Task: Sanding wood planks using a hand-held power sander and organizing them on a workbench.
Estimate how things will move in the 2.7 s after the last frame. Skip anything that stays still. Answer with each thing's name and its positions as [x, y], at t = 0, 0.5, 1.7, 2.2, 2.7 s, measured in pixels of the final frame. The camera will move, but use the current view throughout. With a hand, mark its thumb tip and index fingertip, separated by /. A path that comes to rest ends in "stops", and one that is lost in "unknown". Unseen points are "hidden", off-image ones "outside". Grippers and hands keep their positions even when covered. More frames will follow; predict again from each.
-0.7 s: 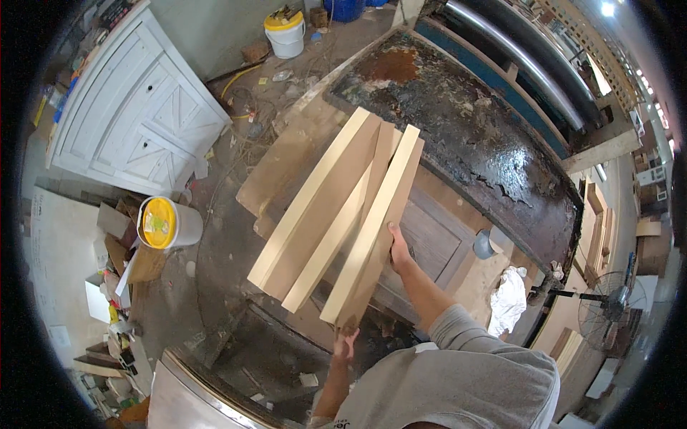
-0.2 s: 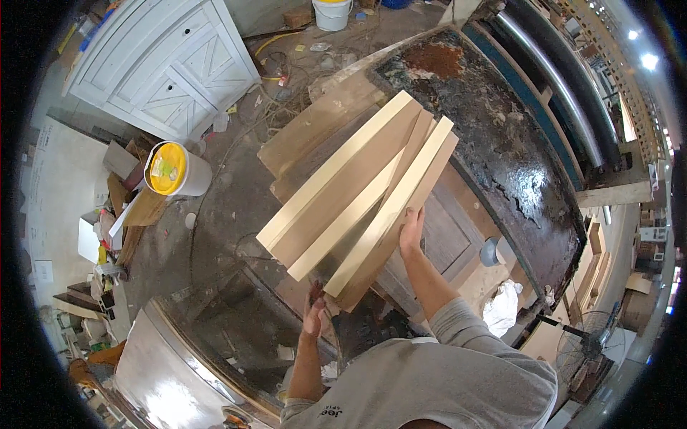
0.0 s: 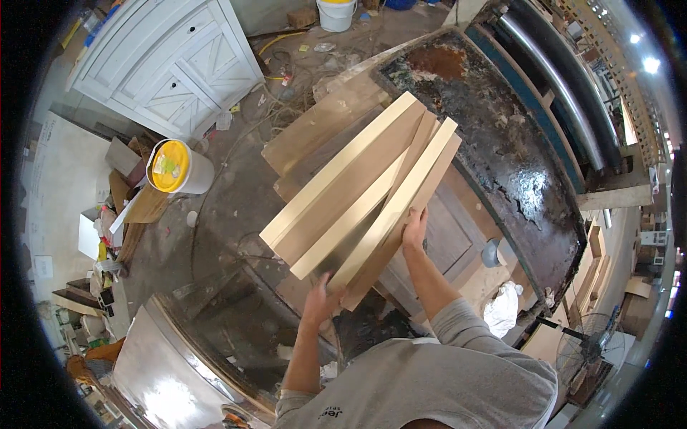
light wood plank: [394, 204] [402, 196] [357, 174] [354, 182] [354, 182]
left hand: [342, 288]/[330, 273] [370, 263]/[360, 252] [321, 238]/[309, 214] [347, 304]/[333, 292] [348, 306]/[322, 291]
right hand: [414, 207]/[423, 203] [414, 206]/[423, 202] [409, 210]/[428, 203] [402, 218]/[423, 202] [403, 219]/[426, 200]

